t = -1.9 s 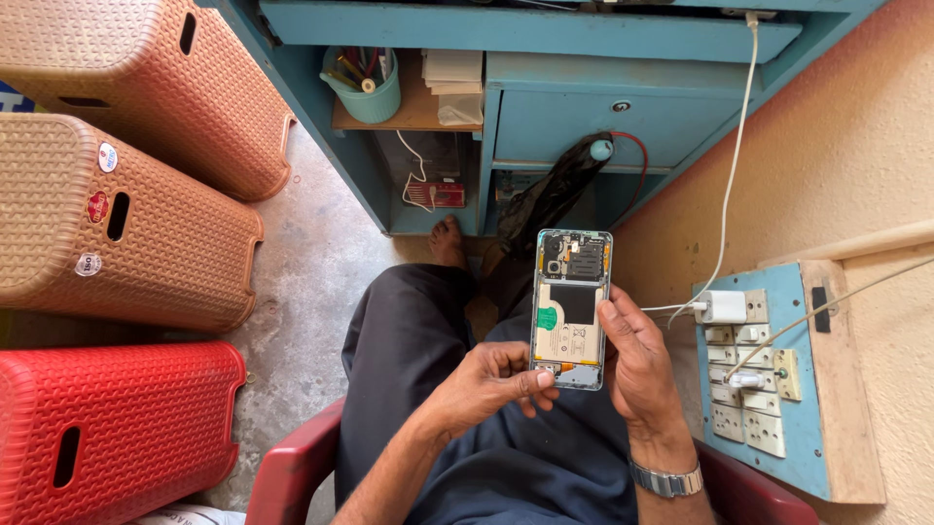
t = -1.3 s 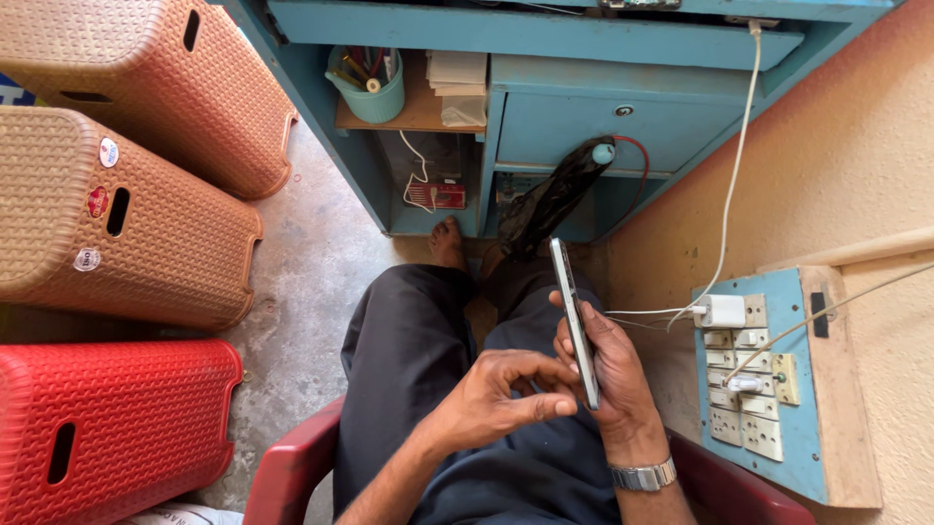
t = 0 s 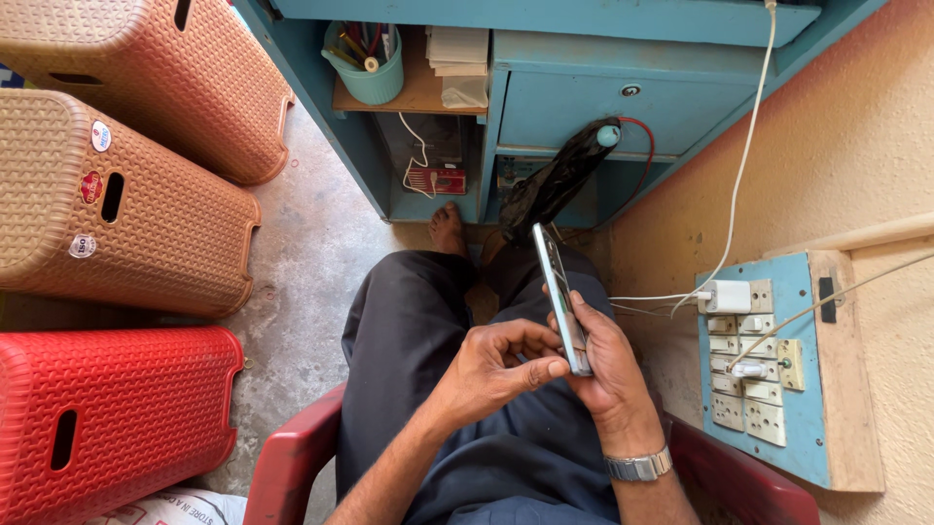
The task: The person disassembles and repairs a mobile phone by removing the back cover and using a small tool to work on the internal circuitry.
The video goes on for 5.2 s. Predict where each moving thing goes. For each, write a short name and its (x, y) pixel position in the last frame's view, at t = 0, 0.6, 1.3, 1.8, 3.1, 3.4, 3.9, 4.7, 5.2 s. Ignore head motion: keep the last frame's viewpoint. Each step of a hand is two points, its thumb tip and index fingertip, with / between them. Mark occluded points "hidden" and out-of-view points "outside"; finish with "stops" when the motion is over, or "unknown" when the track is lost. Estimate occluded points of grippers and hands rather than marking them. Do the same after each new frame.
opened phone with exposed internals: (560, 300) (520, 314) (486, 314) (497, 310) (502, 303) (491, 294) (490, 292) stops
left hand: (562, 369)/(560, 348) (494, 293)/(514, 286) (476, 284)/(507, 284) (477, 290)/(487, 271) (497, 281)/(522, 256) (481, 276)/(505, 251) (481, 276)/(514, 262) (489, 283)/(509, 255) (489, 283)/(508, 255)
right hand: (582, 297)/(554, 295) (538, 319)/(529, 296) (481, 373)/(492, 323) (490, 383)/(495, 338) (563, 319)/(553, 308) (640, 244)/(634, 221) (801, 55)/(801, 32) outside outside

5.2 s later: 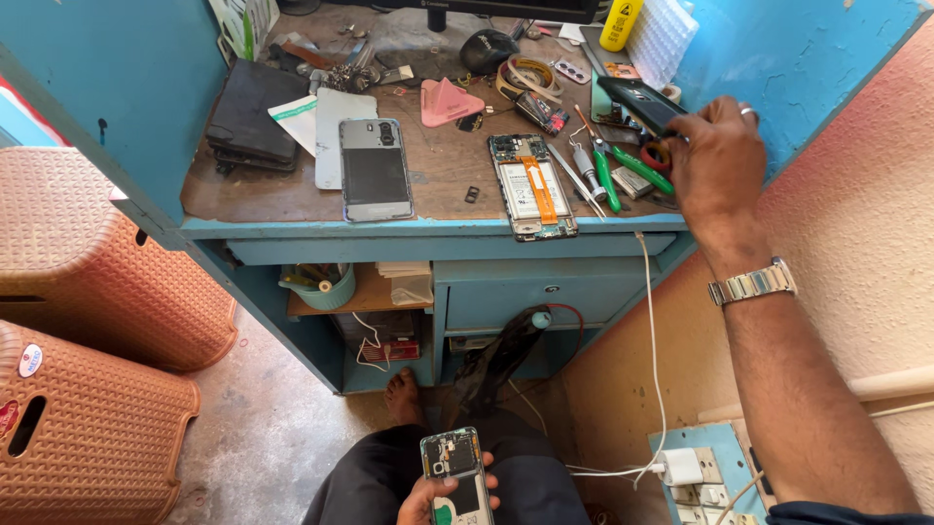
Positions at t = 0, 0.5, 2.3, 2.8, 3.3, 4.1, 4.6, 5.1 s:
opened phone with exposed internals: (457, 483) (457, 484) (530, 507) (494, 447) (378, 458) outside hidden hidden
right hand: (668, 144)/(673, 130) (634, 157)/(630, 146) (539, 520)/(525, 513) (473, 469)/(474, 463) (373, 474)/(377, 484) outside unknown

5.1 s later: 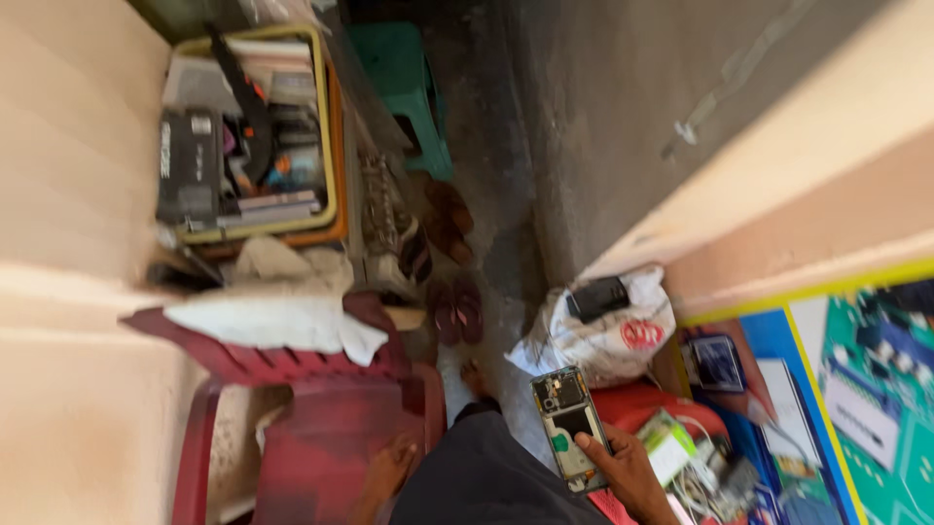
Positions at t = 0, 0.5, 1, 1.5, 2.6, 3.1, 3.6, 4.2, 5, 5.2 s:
opened phone with exposed internals: (572, 429) (544, 200) (567, 72) outside outside outside outside outside outside outside
left hand: (418, 435)/(414, 423) (444, 302)/(440, 292) (498, 75)/(501, 81) outside outside outside outside outside outside outside
right hand: (584, 439)/(571, 440) (552, 203)/(545, 210) (576, 70)/(570, 78) outside outside outside outside outside outside outside

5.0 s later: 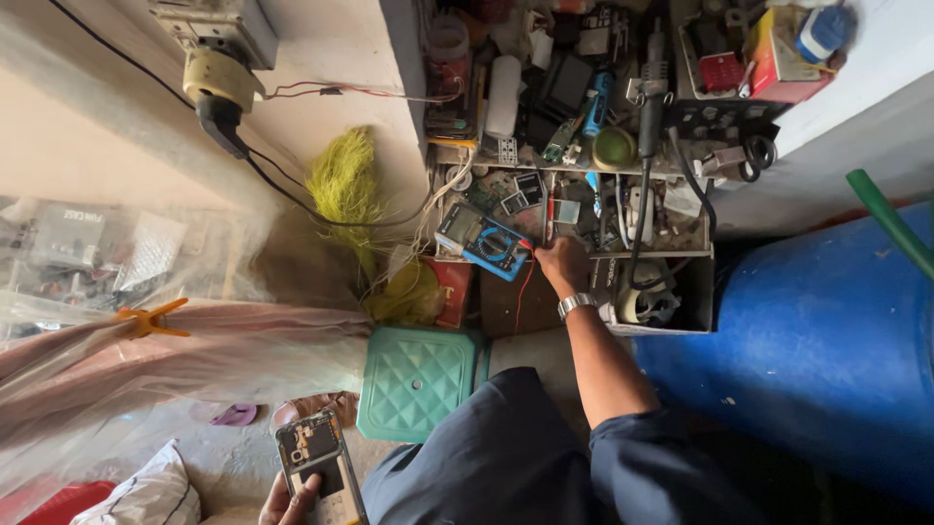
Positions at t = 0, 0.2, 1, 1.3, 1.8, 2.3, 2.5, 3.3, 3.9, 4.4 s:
opened phone with exposed internals: (321, 472) (321, 470) (301, 497) (283, 508) (313, 477) (310, 478) (306, 482) outside outside outside
small thin metal tool: hidden hidden hidden (537, 309) (557, 319) (574, 268) (574, 296) (463, 434) (460, 466) (365, 466)
left hand: (315, 475)/(313, 448) (314, 475)/(312, 447) (288, 499)/(289, 469) (279, 506)/(273, 480) (301, 475)/(305, 447) (298, 480)/(298, 450) (296, 488)/(294, 459) outside/(230, 504) outside outside
right hand: (537, 248)/(548, 251) (558, 241)/(564, 244) (521, 285)/(536, 266) (530, 301)/(536, 298) (560, 332)/(566, 333) (566, 267)/(571, 270) (564, 295)/(575, 284) (442, 446)/(440, 423) (443, 482)/(446, 466) (341, 482)/(341, 470)

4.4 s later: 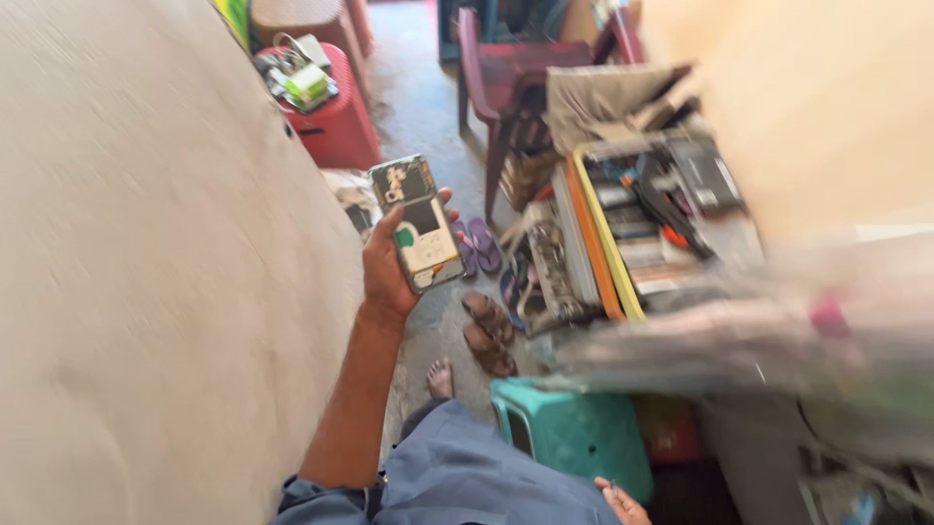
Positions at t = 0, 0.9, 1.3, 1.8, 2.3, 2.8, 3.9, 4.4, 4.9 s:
opened phone with exposed internals: (417, 223) outside outside outside outside outside outside outside outside
small thin metal tool: (611, 489) (525, 247) (508, 151) (479, 56) outside outside outside hidden hidden
left hand: (394, 208)/(425, 184) outside outside outside outside outside outside outside (463, 13)/(452, 15)
right hand: (592, 469)/(583, 454) (525, 241)/(517, 242) (513, 145)/(499, 152) (471, 54)/(463, 60) outside outside outside outside outside/(518, 1)

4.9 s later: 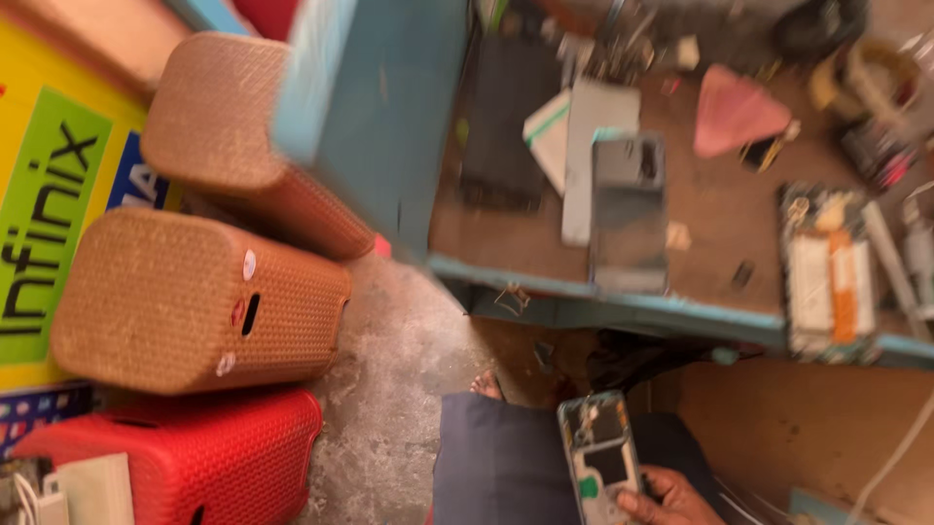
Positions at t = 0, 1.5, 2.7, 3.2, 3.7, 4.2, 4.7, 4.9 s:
opened phone with exposed internals: (603, 459) outside outside stops
left hand: (439, 524)/(421, 495) outside outside stops
right hand: (624, 492)/(607, 488) outside outside outside outside outside outside outside

